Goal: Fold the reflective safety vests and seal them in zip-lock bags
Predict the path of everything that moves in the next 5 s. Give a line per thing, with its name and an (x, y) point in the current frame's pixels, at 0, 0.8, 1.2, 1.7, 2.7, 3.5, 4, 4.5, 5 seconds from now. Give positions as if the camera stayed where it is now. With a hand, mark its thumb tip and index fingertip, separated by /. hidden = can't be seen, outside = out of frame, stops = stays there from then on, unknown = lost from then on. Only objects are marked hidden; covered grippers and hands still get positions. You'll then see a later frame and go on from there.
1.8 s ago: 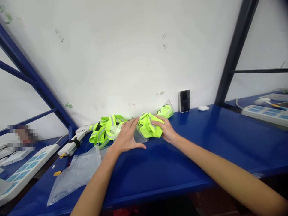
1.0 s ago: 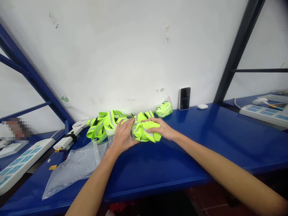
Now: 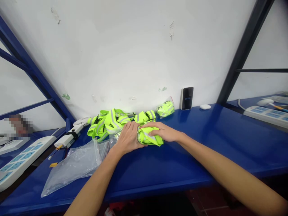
neon yellow reflective vest: (149, 136) (148, 136) (150, 128) (147, 128) (145, 130) (146, 130) (146, 129) (144, 128) (146, 125)
clear zip-lock bag: (128, 136) (128, 135) (129, 121) (128, 119) (130, 121) (128, 117) (132, 118) (132, 116) (133, 115)
left hand: (148, 145)/(142, 128) (146, 143)/(144, 122) (137, 129)/(137, 122) (137, 127)/(136, 131) (142, 136)/(140, 122) (139, 131)/(134, 133) (138, 131)/(136, 135) (136, 131)/(135, 132) (141, 131)/(139, 136)
right hand: (149, 134)/(140, 129) (147, 137)/(140, 130) (147, 127)/(143, 119) (147, 131)/(140, 124) (147, 134)/(143, 127) (146, 133)/(142, 127) (146, 133)/(142, 130) (145, 132)/(142, 129) (146, 131)/(144, 127)

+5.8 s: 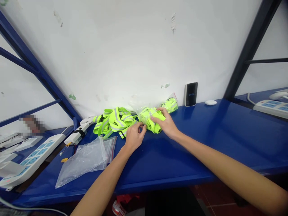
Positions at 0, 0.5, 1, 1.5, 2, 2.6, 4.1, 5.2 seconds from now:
neon yellow reflective vest: (151, 119) (150, 119) (146, 119) (146, 121) (147, 124) (147, 123) (141, 137) (140, 139)
clear zip-lock bag: (142, 110) (137, 113) (140, 114) (143, 117) (145, 118) (146, 123) (144, 137) (141, 139)
left hand: (145, 126)/(145, 128) (148, 130)/(146, 135) (147, 131)/(142, 126) (146, 130)/(142, 128) (145, 133)/(140, 130) (147, 127)/(141, 135) (142, 122)/(144, 119) (144, 123)/(144, 127)
right hand: (151, 118)/(156, 111) (149, 125)/(153, 113) (153, 126)/(148, 109) (151, 126)/(154, 118) (153, 131)/(155, 121) (152, 122)/(158, 126) (148, 124)/(144, 122) (147, 132)/(144, 134)

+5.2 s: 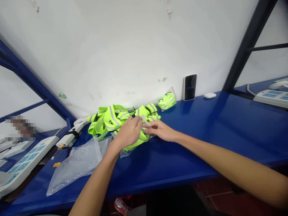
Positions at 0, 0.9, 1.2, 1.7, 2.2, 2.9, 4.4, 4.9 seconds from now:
neon yellow reflective vest: (137, 138) (142, 131) stops
clear zip-lock bag: (138, 138) (142, 133) stops
left hand: (141, 120)/(142, 124) (143, 108)/(143, 114) (145, 109)/(145, 114) (146, 109)/(147, 113) (145, 110)/(146, 114) (145, 110)/(146, 114) (149, 114)/(149, 118) (145, 112)/(145, 116)
right hand: (144, 130)/(141, 132) (149, 118)/(148, 118) (149, 119)/(151, 115) (149, 119)/(149, 118) (149, 119)/(150, 119) (150, 119)/(150, 119) (151, 118)/(151, 120) (152, 120)/(151, 123)

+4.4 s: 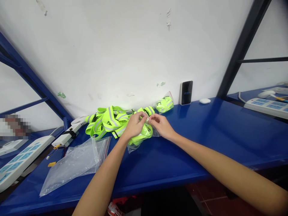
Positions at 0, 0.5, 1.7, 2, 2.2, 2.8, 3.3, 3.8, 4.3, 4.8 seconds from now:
neon yellow reflective vest: (141, 134) (140, 133) (139, 131) (140, 131) (140, 131) (139, 132) (138, 135) (131, 148) (148, 158) (155, 155)
clear zip-lock bag: (142, 135) (140, 133) (140, 131) (141, 131) (141, 131) (139, 133) (138, 136) (131, 150) (151, 161) (158, 159)
left hand: (147, 116)/(147, 120) (143, 114)/(143, 118) (139, 112)/(141, 115) (140, 112)/(141, 113) (141, 113)/(140, 111) (149, 118)/(154, 116) (149, 120)/(149, 122) (141, 128)/(142, 130) (149, 134)/(145, 138) (151, 133)/(147, 137)
right hand: (149, 121)/(149, 122) (150, 123)/(149, 126) (150, 127)/(152, 130) (153, 128)/(154, 130) (155, 128)/(154, 129) (155, 129)/(155, 131) (154, 127)/(154, 127) (147, 131)/(146, 132) (151, 133)/(151, 134) (151, 131)/(153, 135)

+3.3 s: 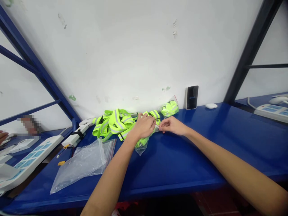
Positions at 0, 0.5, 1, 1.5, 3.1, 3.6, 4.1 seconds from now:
neon yellow reflective vest: (143, 138) (137, 150) (154, 161) (161, 159) hidden (186, 115) (186, 115)
clear zip-lock bag: (143, 139) (138, 152) (157, 165) (164, 162) hidden (189, 115) (189, 115)
neon yellow reflective vest: (116, 122) (116, 122) (116, 122) (116, 122) (117, 122) (113, 122) (143, 130)
left hand: (155, 123)/(154, 125) (147, 131)/(148, 133) (155, 137)/(150, 141) (157, 136)/(152, 140) (134, 127)/(133, 120) (128, 116)/(126, 109) (175, 155)/(185, 150)
right hand: (159, 130)/(159, 130) (152, 134)/(152, 135) (156, 136)/(156, 138) (157, 135)/(158, 138) unknown

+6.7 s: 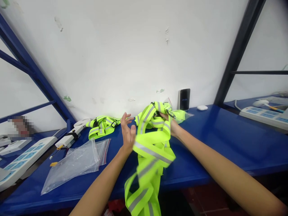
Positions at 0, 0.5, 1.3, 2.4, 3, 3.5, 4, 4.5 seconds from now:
neon yellow reflective vest: (149, 153) (164, 165) (161, 163) (155, 160) (157, 160) (155, 160) (158, 166) (162, 156)
left hand: (133, 125)/(124, 113) (145, 132)/(150, 128) (147, 137)/(147, 130) (139, 123)/(136, 121) (139, 122)/(138, 125) (140, 124)/(142, 123) (141, 133)/(146, 136) (138, 126)/(137, 117)
right hand: (158, 113)/(156, 114) (149, 135)/(151, 137) (154, 119)/(154, 124) (148, 125)/(143, 121) (145, 147)/(143, 145) (147, 139)/(141, 129) (145, 147)/(139, 139) (150, 125)/(151, 120)

